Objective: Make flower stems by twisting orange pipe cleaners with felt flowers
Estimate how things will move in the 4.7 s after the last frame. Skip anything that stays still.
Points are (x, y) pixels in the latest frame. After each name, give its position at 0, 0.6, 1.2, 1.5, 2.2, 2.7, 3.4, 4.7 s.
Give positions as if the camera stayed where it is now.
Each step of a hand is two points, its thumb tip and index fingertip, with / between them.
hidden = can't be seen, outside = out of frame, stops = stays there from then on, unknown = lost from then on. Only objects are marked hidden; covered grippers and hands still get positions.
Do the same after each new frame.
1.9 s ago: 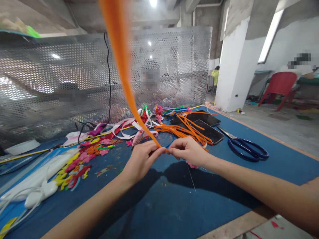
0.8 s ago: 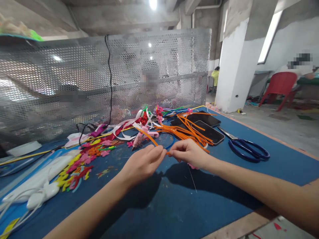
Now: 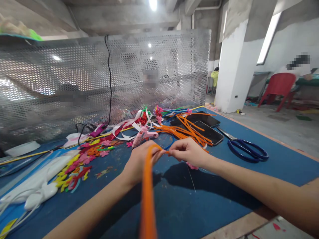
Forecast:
orange pipe cleaner on thin wire with pink felt flower: (151, 149) (167, 149) (156, 142) (167, 150) (154, 144) (149, 147) (164, 145) (153, 146)
left hand: (163, 152)/(162, 156) (163, 153)/(166, 150) (163, 150)/(164, 153) (164, 147)/(161, 148) (162, 158)/(167, 155) (162, 161)/(165, 159) (166, 152)/(165, 153) (165, 147)/(151, 151)
right hand: (170, 154)/(170, 159) (173, 150)/(173, 155) (172, 151)/(171, 156) (172, 151)/(171, 156) (172, 156)/(170, 160) (170, 161)/(172, 168) (170, 156)/(170, 161) (171, 153)/(169, 159)

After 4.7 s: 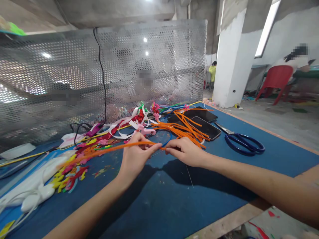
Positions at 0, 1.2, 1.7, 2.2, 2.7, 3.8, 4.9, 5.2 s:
orange pipe cleaner on thin wire with pink felt flower: (149, 143) (156, 141) (154, 139) (150, 142) (157, 144) (162, 150) (156, 142) (146, 145)
left hand: (160, 144)/(147, 149) (161, 147)/(160, 154) (161, 146)/(159, 146) (157, 154)/(162, 151) (158, 150)/(159, 152) (155, 153)/(160, 150) (161, 154)/(165, 148) (158, 158)/(162, 155)
right hand: (167, 150)/(165, 156) (167, 150)/(166, 156) (167, 149)/(167, 155) (166, 151)/(168, 157) (166, 150)/(167, 156) (167, 150)/(168, 157) (171, 151)/(169, 156) (168, 157)/(166, 162)

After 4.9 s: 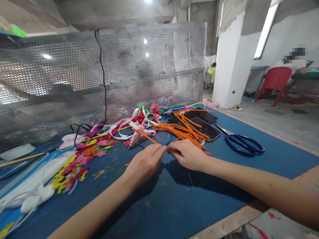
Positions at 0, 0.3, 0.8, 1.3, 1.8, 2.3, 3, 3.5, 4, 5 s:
orange pipe cleaner on thin wire with pink felt flower: (157, 143) (147, 146) (155, 141) (155, 143) (149, 146) (157, 142) (164, 153) (156, 142) (165, 150) (155, 141)
left hand: (162, 155)/(166, 149) (159, 158)/(163, 156) (164, 151)/(161, 154) (163, 153)/(164, 151) (158, 158)/(163, 155) (163, 148)/(160, 151) (157, 154)/(163, 153) (163, 146)/(159, 153) (164, 152)/(166, 150) (160, 147)/(160, 154)
right hand: (171, 152)/(170, 157) (169, 158)/(167, 163) (170, 152)/(167, 158) (168, 152)/(166, 158) (167, 156)/(165, 161) (167, 152)/(166, 159) (167, 153)/(165, 158) (168, 150)/(165, 156) stops

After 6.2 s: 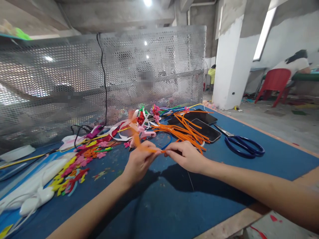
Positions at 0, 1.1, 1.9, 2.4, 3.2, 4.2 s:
orange pipe cleaner on thin wire with pink felt flower: (156, 151) (159, 148) (147, 159) (154, 165) (162, 171) (163, 142)
left hand: (159, 151)/(162, 154) (166, 160)/(167, 159) (163, 173)/(164, 171) (163, 160)/(165, 167) (163, 168)/(164, 168) (139, 139)/(147, 137)
right hand: (167, 152)/(165, 158) (170, 161)/(172, 167) (171, 171)/(173, 176) (171, 165)/(172, 170) (168, 173)/(170, 178) (173, 148)/(178, 154)

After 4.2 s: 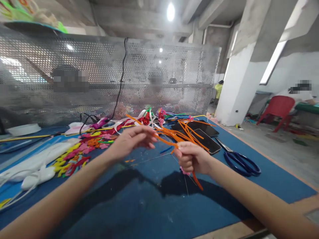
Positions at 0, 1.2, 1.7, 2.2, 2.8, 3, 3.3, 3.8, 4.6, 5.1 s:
orange pipe cleaner on thin wire with pink felt flower: (169, 143) (172, 159) (168, 152) (162, 158) (166, 160) (165, 163) (165, 163) (175, 189) (168, 162) (163, 164)
left hand: (149, 137)/(156, 136) (170, 174)/(166, 173) (161, 165)/(162, 166) (150, 139)/(151, 140) (162, 164)/(166, 158) (161, 162)/(164, 160) (164, 164)/(166, 165) (169, 190)/(177, 193) (167, 164)/(167, 166) (161, 164)/(170, 161)
right hand: (178, 150)/(181, 157) (178, 158)/(180, 166) (175, 151)/(175, 155) (169, 164)/(168, 167) (169, 164)/(166, 169) (169, 166)/(167, 172) (171, 167)/(168, 170) (176, 188)/(175, 203) (172, 161)/(172, 166) (171, 158)/(169, 165)

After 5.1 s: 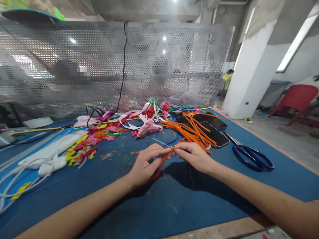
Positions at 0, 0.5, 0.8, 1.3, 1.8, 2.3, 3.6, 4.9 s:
orange pipe cleaner on thin wire with pink felt flower: (167, 156) (164, 164) (164, 169) (169, 149) (172, 150) (175, 151) (163, 146) (160, 156)
left hand: (165, 156)/(174, 153) (163, 155)/(164, 154) (166, 158)/(167, 158) (169, 159)/(168, 159) (169, 159)/(169, 159) (167, 160)/(169, 160) (167, 160)/(167, 160) (166, 157)/(166, 162)
right hand: (175, 150)/(173, 157) (171, 158)/(174, 165) (171, 160)/(173, 167) (176, 163)/(175, 167) (174, 160)/(174, 166) (176, 161)/(172, 165) (171, 165)/(173, 169) (172, 163)/(170, 167)

